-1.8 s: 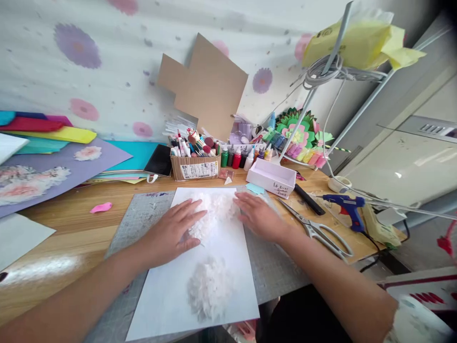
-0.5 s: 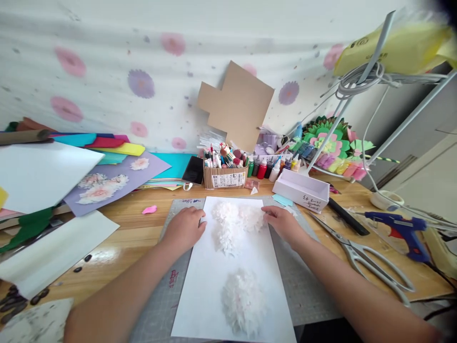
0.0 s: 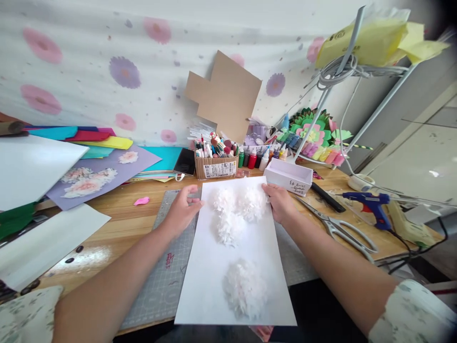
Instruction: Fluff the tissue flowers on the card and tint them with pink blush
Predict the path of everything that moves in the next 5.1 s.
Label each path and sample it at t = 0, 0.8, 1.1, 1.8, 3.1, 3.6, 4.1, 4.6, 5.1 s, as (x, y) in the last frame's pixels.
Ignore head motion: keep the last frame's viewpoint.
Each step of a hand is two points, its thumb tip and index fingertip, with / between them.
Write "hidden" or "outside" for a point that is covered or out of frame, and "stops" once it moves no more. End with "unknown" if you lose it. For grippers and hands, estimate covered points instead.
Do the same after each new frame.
white card with tissue flowers: (235, 243) (185, 155) (176, 140) (195, 140) (195, 157) (250, 232) (255, 227) (257, 235) (254, 236)
purple card with flowers: (100, 174) (100, 174) (100, 174) (100, 174) (100, 174) (101, 163) (28, 75) (100, 112) (141, 160)
left hand: (203, 201)/(200, 190) (154, 180)/(148, 171) (189, 190)/(179, 169) (204, 210)/(211, 208) (152, 178)/(151, 177) (95, 172)/(86, 169) (26, 131)/(30, 132) (108, 160)/(98, 152) (141, 177)/(142, 167)
right hand: (260, 186)/(258, 188) (212, 158)/(211, 167) (200, 153)/(195, 159) (214, 152)/(210, 161) (223, 139)/(225, 139) (266, 208)/(263, 205) (269, 203)/(266, 201) (271, 202)/(269, 202) (270, 204)/(268, 207)

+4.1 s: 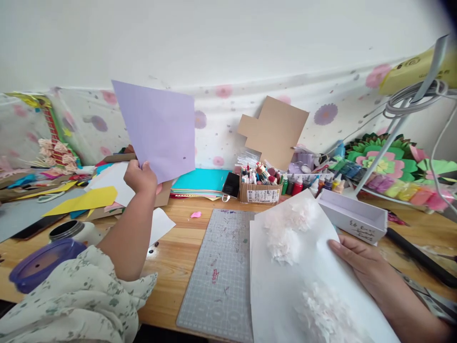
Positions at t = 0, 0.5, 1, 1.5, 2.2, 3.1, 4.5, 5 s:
white card with tissue flowers: (307, 269) (309, 280) (304, 280) (280, 275) (279, 280) stops
purple card with flowers: (159, 131) (184, 148) (200, 181) (195, 182) stops
clear blush palette: (287, 202) (287, 202) (287, 202) (287, 202) (287, 202) (271, 263) (266, 251) (246, 219)
left hand: (153, 162)/(153, 162) (183, 180)/(178, 174) (199, 194)/(200, 186) (262, 265)/(273, 252) (251, 253)/(261, 240) (264, 233)/(288, 258) (258, 234)/(275, 234) (241, 216)/(249, 207)
right hand: (325, 245)/(320, 241) (327, 245)/(324, 243) (325, 247)/(322, 248) (313, 259)/(308, 251) (309, 238)/(302, 237) (283, 280)/(271, 256) (285, 207)/(278, 209) (276, 179)/(269, 175)

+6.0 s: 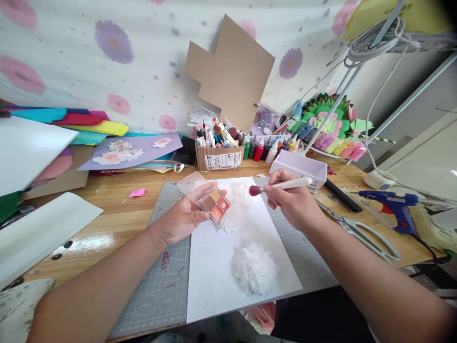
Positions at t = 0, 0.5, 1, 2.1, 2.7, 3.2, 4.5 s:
clear blush palette: (214, 203) (216, 204) (214, 203) (217, 208) (218, 208) (217, 208) (204, 194)
white-handled makeup brush: (281, 186) (243, 194) (242, 195) (244, 202) (245, 204) (241, 207) (241, 203)
left hand: (210, 213)/(216, 184) (216, 215)/(219, 187) (217, 214)/(219, 187) (218, 218)/(222, 190) (218, 219)/(223, 191) (218, 221)/(223, 192) (210, 197)/(211, 191)
right hand: (262, 186)/(269, 187) (237, 193)/(241, 198) (235, 194)/(238, 199) (237, 202)/(240, 205) (235, 205)/(240, 207) (234, 208)/(239, 210) (234, 206)/(236, 211)

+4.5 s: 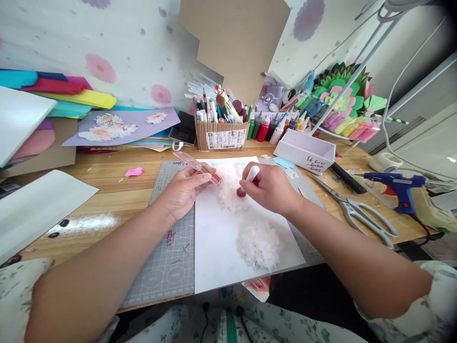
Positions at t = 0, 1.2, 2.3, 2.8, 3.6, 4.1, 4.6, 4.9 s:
clear blush palette: (207, 172) (209, 171) (214, 175) (223, 187) (223, 187) (219, 178) (221, 183) (223, 187)
white-handled makeup brush: (248, 181) (245, 174) (274, 160) (258, 178) (253, 185) (257, 180) (252, 184) (256, 184)
left hand: (213, 175)/(214, 169) (214, 175)/(215, 167) (213, 181)/(218, 162) (224, 199)/(231, 168) (226, 201)/(229, 170) (223, 189)/(223, 164) (225, 196)/(228, 166) (230, 201)/(232, 170)
right hand: (239, 185)/(241, 190) (241, 180)/(247, 179) (271, 162)/(273, 163) (258, 177)/(258, 181) (248, 188)/(248, 187) (251, 182)/(252, 184) stops

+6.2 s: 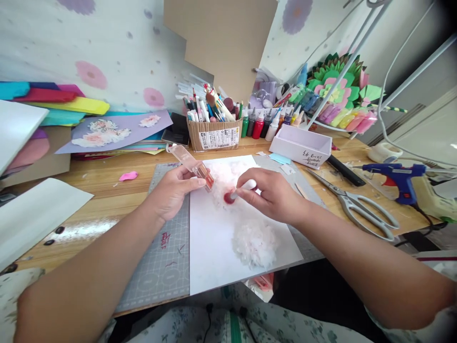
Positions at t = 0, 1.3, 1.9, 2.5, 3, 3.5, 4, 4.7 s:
clear blush palette: (201, 172) (203, 147) (207, 152) (207, 155) (207, 153) (206, 151) (204, 153) (198, 151)
white-handled makeup brush: (240, 191) (227, 132) (223, 144) (226, 146) (224, 146) (223, 144) (221, 148) (220, 154)
left hand: (208, 180)/(208, 165) (205, 154)/(212, 133) (207, 159)/(212, 142) (209, 161)/(215, 142) (209, 161)/(215, 143) (207, 159)/(213, 141) (208, 163)/(215, 142) (200, 154)/(204, 141)
right hand: (241, 185)/(244, 187) (222, 110)/(232, 127) (219, 132)/(228, 145) (222, 132)/(229, 145) (218, 135)/(225, 146) (218, 136)/(225, 147) (218, 135)/(225, 147) (216, 142)/(225, 150)

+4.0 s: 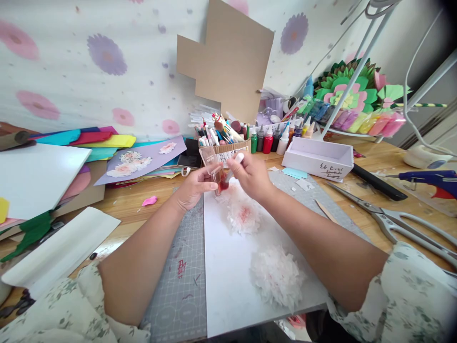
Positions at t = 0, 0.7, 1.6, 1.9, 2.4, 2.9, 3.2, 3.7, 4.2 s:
left hand: (220, 187)/(226, 165) (212, 178)/(216, 164) (210, 178)/(214, 166) (211, 179)/(215, 166) (215, 183)/(221, 165) (218, 185)/(223, 165) (219, 185)/(223, 165) (223, 187)/(226, 163) (225, 188)/(228, 163)
right hand: (228, 160)/(236, 169) (227, 165)/(236, 171) (222, 168)/(229, 174) (233, 162)/(241, 169) (234, 157)/(240, 167) (231, 160)/(240, 169) (231, 160)/(240, 170) (233, 159)/(244, 168) (236, 156)/(245, 166)

